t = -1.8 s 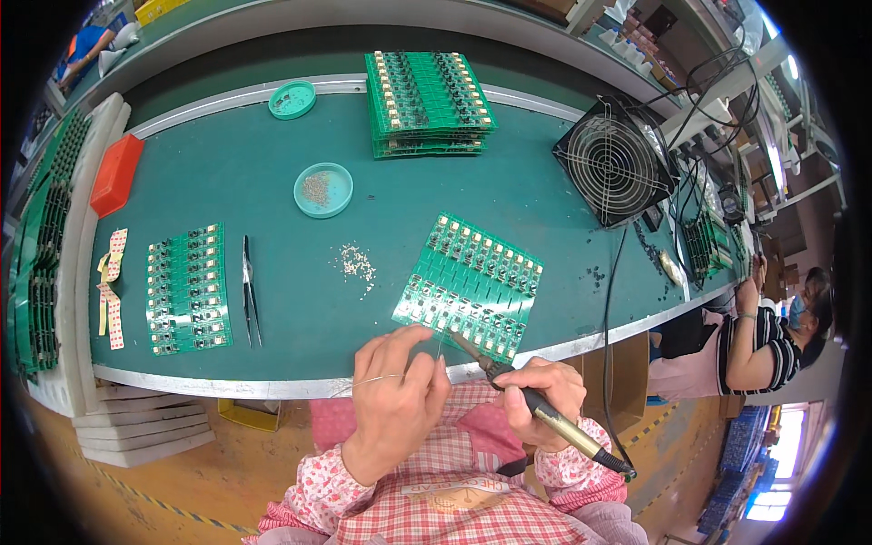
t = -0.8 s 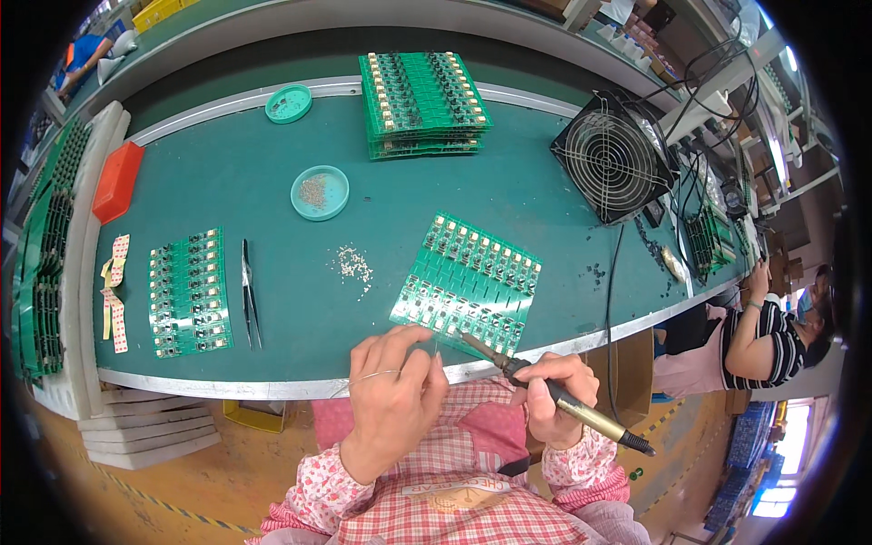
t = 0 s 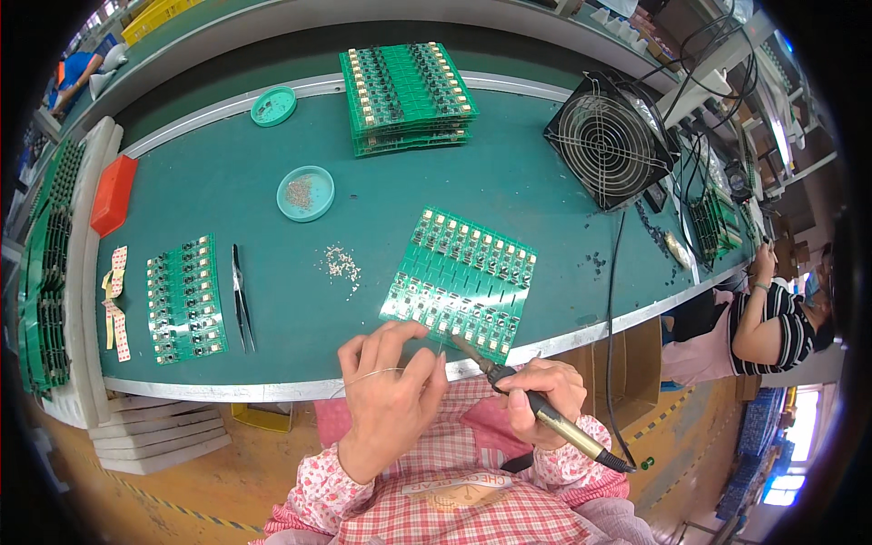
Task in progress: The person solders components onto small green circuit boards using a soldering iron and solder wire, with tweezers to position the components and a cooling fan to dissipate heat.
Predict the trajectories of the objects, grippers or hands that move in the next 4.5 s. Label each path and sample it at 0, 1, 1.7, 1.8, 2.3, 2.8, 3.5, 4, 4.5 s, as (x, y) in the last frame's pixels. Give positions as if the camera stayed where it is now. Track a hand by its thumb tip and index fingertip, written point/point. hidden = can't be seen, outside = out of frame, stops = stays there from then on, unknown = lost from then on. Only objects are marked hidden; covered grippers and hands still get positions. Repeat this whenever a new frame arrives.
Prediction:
soldering iron: (542, 407) (569, 366) (560, 354) (560, 353) (537, 335) (495, 378) (547, 408) (537, 415) (510, 423)
solder wire: (398, 368) (395, 361) (400, 354) (400, 353) (392, 364) (404, 408) (397, 375) stops
left hand: (433, 362)/(423, 370) (431, 358)/(423, 364) (438, 353)/(430, 356) (438, 352)/(431, 355) (429, 359)/(422, 363) (438, 410)/(434, 410) (428, 369)/(423, 380) stops
right hand: (502, 391)/(506, 384) (540, 353)/(534, 353) (523, 336)/(520, 341) (521, 336)/(519, 340) (515, 338)/(521, 319) (477, 396)/(468, 383) (510, 394)/(519, 382) (496, 395)/(503, 387) (493, 405)/(487, 401)

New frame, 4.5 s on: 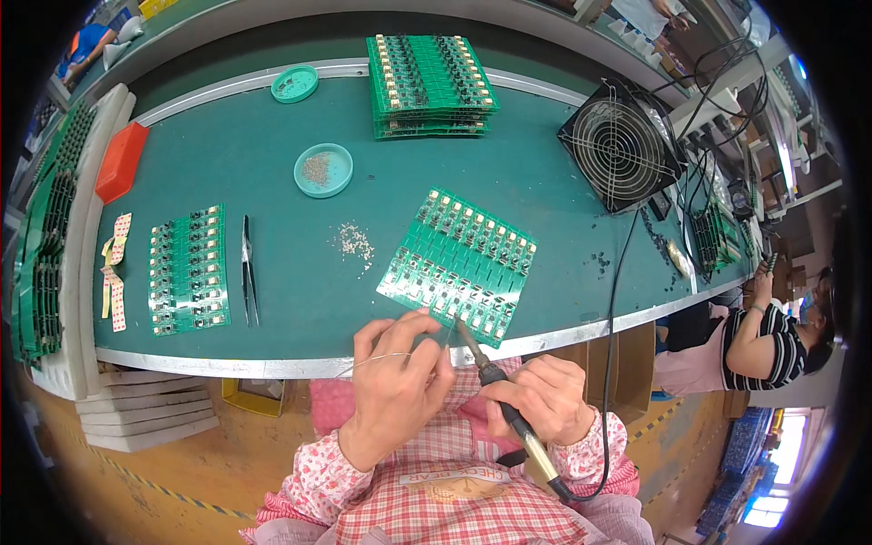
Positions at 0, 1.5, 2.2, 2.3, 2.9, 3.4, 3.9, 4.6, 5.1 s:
soldering iron: (512, 413) (581, 357) (560, 393) (558, 394) (567, 399) (568, 376) (526, 416) (579, 327) (594, 350)
solder wire: (403, 354) (401, 342) (416, 347) (416, 347) (413, 347) (414, 342) stops
left hand: (439, 355)/(432, 360) (438, 345)/(431, 354) (449, 350)/(444, 356) (449, 348)/(444, 355) (448, 351)/(444, 354) (449, 346)/(443, 352) stops
right hand: (496, 394)/(491, 390) (547, 345)/(547, 343) (523, 378)/(529, 370) (522, 378)/(525, 373) (531, 385)/(532, 380) (531, 361)/(531, 357) (508, 398)/(508, 393) (558, 307)/(547, 318) (571, 331)/(561, 336)

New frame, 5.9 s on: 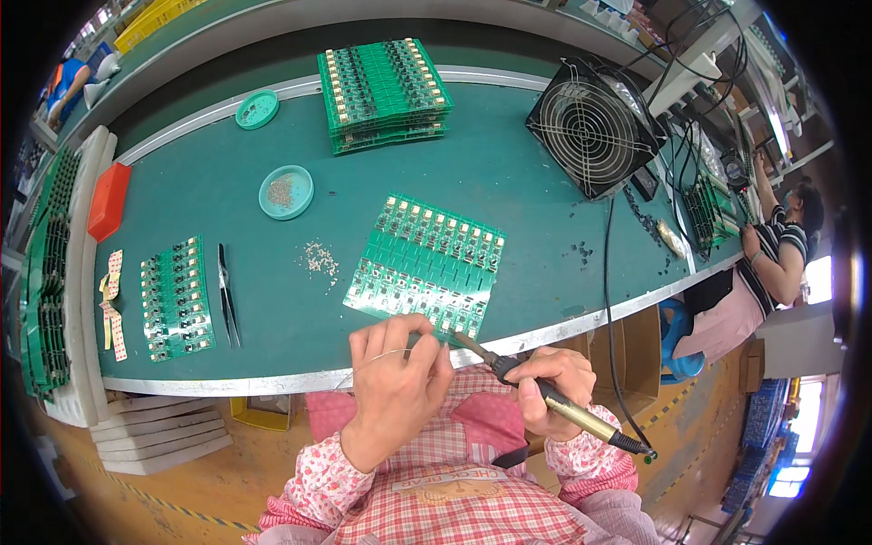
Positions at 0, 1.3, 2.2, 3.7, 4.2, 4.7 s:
soldering iron: (549, 395) (559, 408) (523, 422) (569, 408) (572, 386) (565, 396)
solder wire: (403, 350) (414, 355) (413, 350) (413, 363) (415, 392) (409, 382)
left hand: (437, 351)/(431, 355) (448, 358)/(443, 359) (447, 354)/(443, 353) (450, 368)/(447, 364) (456, 384)/(447, 394) (447, 375)/(442, 387)
right hand: (514, 381)/(516, 375) (526, 394)/(530, 388) (501, 406)/(501, 400) (533, 393)/(534, 390) (536, 377)/(545, 364) (536, 389)/(544, 379)

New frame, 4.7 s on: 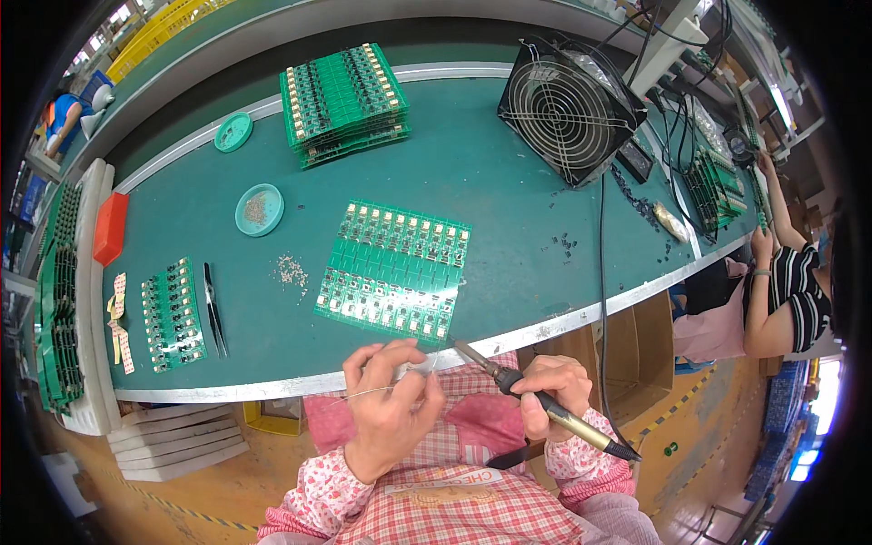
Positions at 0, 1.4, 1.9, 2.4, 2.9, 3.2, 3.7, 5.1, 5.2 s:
soldering iron: (546, 402) (559, 375) (559, 375) (499, 330) (506, 265) (545, 247) (594, 254) (514, 368) (517, 391)
green circuit board panel: (395, 271) (395, 271) (394, 270) (396, 269) (397, 250) (411, 234) (435, 306) (422, 304) (424, 304)
solder wire: (386, 387) (385, 383) (386, 381) (286, 337) (299, 343) (274, 269) (337, 303) (328, 396) (329, 395)
left hand: (425, 379)/(419, 392) (428, 377)/(421, 386) (428, 374)/(421, 384) (341, 322)/(323, 319) (353, 327)/(329, 309) (290, 279)/(304, 266) (359, 322)/(376, 314) (358, 376)/(355, 387) (360, 375)/(356, 384)
right hand: (515, 394)/(522, 384) (540, 365)/(537, 360) (538, 363)/(534, 357) (482, 333)/(483, 294) (456, 268)/(498, 208) (482, 266)/(520, 183) (536, 268)/(552, 199) (468, 376)/(475, 342) (471, 383)/(478, 366)

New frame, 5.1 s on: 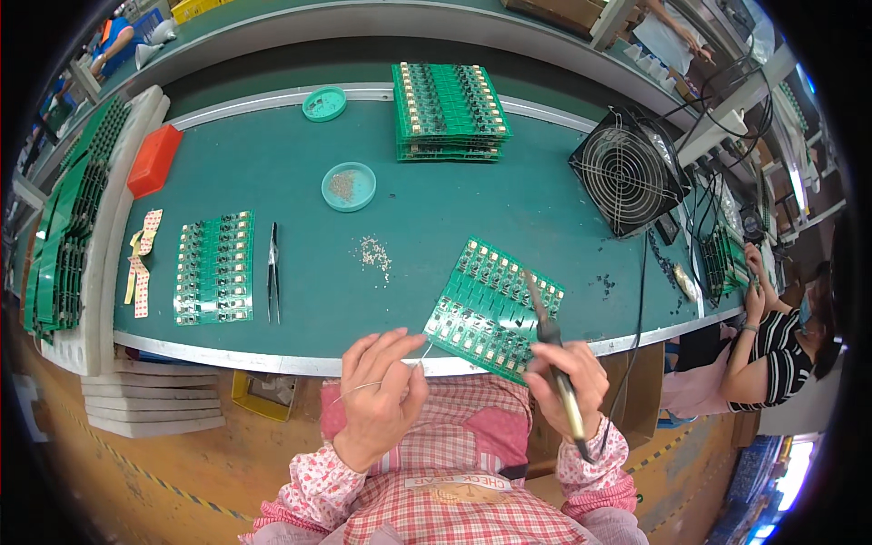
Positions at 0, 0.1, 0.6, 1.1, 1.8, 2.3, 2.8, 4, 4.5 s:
soldering iron: (561, 376) (566, 394) (530, 413) (502, 421) (546, 412) (534, 417) (504, 432) (538, 420) (520, 429)
solder wire: (379, 383) (380, 382) (388, 383) (391, 383) (396, 383) (396, 383) (397, 381) (402, 379) (404, 377)
left hand: (413, 368)/(409, 377) (415, 367)/(410, 375) (418, 368)/(413, 375) (421, 368)/(415, 373) (431, 373)/(426, 376) (431, 372)/(427, 372) stops
right hand: (517, 381)/(534, 349) (526, 385)/(536, 369) (492, 398)/(497, 386) (479, 401)/(478, 391) (515, 399)/(520, 389) (501, 402)/(506, 391) (484, 410)/(482, 402) (508, 404)/(516, 397) (497, 411)/(497, 404)

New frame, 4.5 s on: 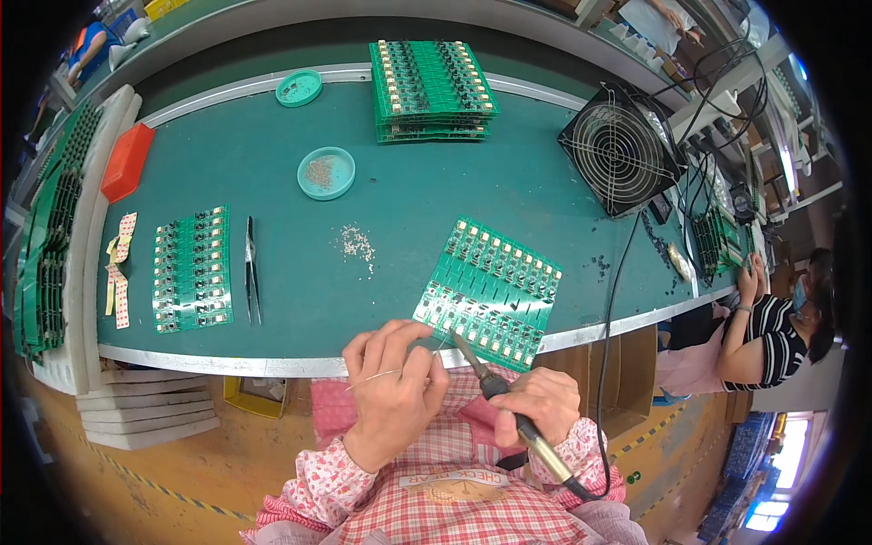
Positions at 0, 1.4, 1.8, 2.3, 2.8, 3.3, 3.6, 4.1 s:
soldering iron: (520, 421) (708, 257) (571, 398) (541, 404) (510, 424) (662, 294) (673, 222) (669, 251)
solder wire: (395, 372) (395, 375) (397, 375) (402, 375) (402, 375) (393, 377) (429, 388) (446, 398)
black soldering iron stand: (659, 208) (659, 208) (659, 208) (659, 208) (659, 208) (659, 208) (659, 208) (662, 232)
left hand: (428, 362)/(423, 362) (430, 361)/(426, 366) (431, 361)/(429, 364) (436, 359)/(434, 360) (434, 359)/(434, 356) (432, 366)/(426, 374) (469, 376)/(461, 384) (483, 387)/(478, 388)
right hand: (495, 403)/(495, 396) (708, 245)/(706, 242) (539, 386)/(551, 375) (503, 390)/(516, 378) (486, 404)/(491, 395) (649, 285)/(660, 270) (665, 226)/(685, 200) (658, 242)/(680, 218)

